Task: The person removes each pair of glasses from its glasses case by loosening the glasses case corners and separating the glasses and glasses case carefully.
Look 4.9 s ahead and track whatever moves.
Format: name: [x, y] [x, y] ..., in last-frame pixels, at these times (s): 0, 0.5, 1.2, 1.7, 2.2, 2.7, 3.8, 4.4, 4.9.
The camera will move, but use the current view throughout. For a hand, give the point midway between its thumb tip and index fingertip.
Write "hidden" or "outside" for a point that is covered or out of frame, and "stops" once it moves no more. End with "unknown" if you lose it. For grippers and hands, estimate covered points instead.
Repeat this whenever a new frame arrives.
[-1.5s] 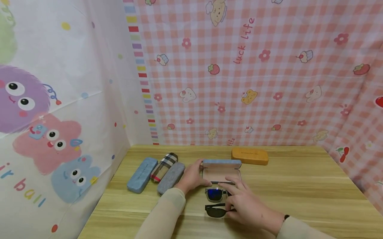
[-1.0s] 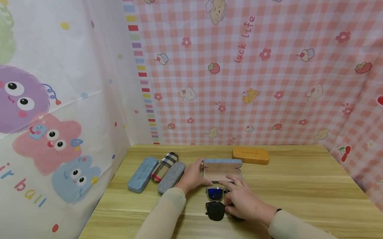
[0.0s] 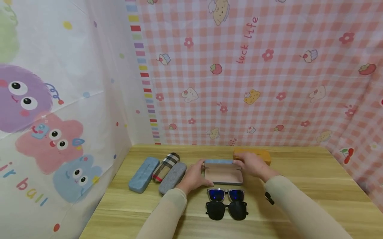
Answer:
blue rectangular glasses case: [223, 172] [223, 173] [222, 174] [222, 174] [222, 175] [222, 175] [222, 175] [217, 167] [215, 154]
left hand: [209, 168] [210, 169] [211, 171] [211, 171] [211, 171] [211, 171] [211, 171] [190, 174] [173, 185]
right hand: [229, 157] [227, 163] [228, 170] [228, 173] [228, 175] [228, 175] [228, 176] [222, 165] [219, 154]

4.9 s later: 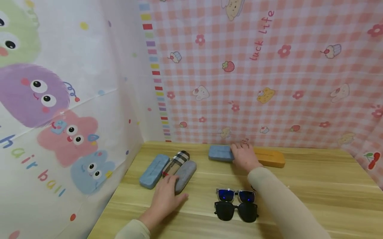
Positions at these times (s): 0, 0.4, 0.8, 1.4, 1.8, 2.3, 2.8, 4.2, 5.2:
gray oval glasses case: [184, 177] [184, 176] [184, 176] [227, 178] [232, 174] [232, 175] [230, 174] stops
left hand: [182, 183] [180, 181] [179, 179] [212, 175] [221, 170] stops
right hand: [230, 154] [230, 156] [232, 158] [236, 172] [237, 173] [235, 174] [234, 169] [228, 174] [237, 180]

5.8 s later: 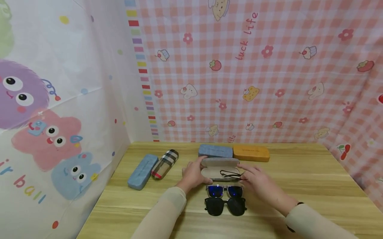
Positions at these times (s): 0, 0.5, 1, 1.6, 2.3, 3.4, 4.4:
half-rim gray tinted glasses: [237, 176] [229, 215] [226, 222] stops
right hand: [238, 179] [228, 211] [224, 218] [223, 181] [221, 159] [221, 170] [231, 163]

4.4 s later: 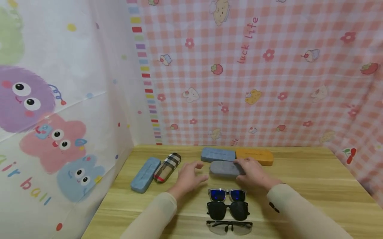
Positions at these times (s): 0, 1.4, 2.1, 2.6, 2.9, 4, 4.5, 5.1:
gray oval glasses case: [227, 169] [322, 166] [325, 168] stops
plaid glasses case: [168, 167] [168, 167] [168, 167] [197, 169] [212, 173] [215, 173] stops
left hand: [204, 168] [185, 180] [169, 169] [192, 167] [206, 168] stops
right hand: [233, 166] [321, 170] [288, 160] [264, 157] [238, 163] [222, 172] stops

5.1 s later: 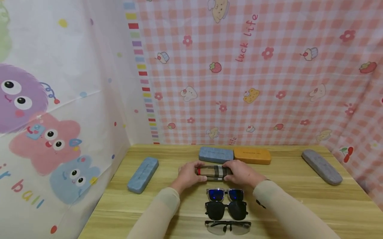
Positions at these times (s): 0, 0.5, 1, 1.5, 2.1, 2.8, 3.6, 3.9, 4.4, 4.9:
right hand: [221, 170] [221, 169] [220, 167] [220, 167] [221, 168] [220, 163] [213, 172] [214, 172] [215, 171] [220, 174]

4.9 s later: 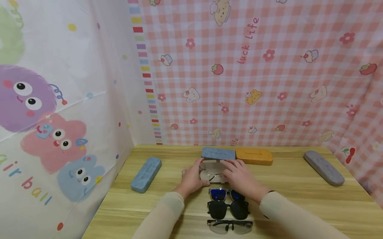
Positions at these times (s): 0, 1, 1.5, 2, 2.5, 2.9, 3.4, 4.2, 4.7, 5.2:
clear thin-framed glasses: [221, 176] [266, 187] [268, 199] [268, 199] [261, 199] stops
right hand: [222, 174] [261, 185] [265, 194] [264, 193] [241, 166] [222, 161] [221, 162] [222, 166] [222, 167] [221, 172]

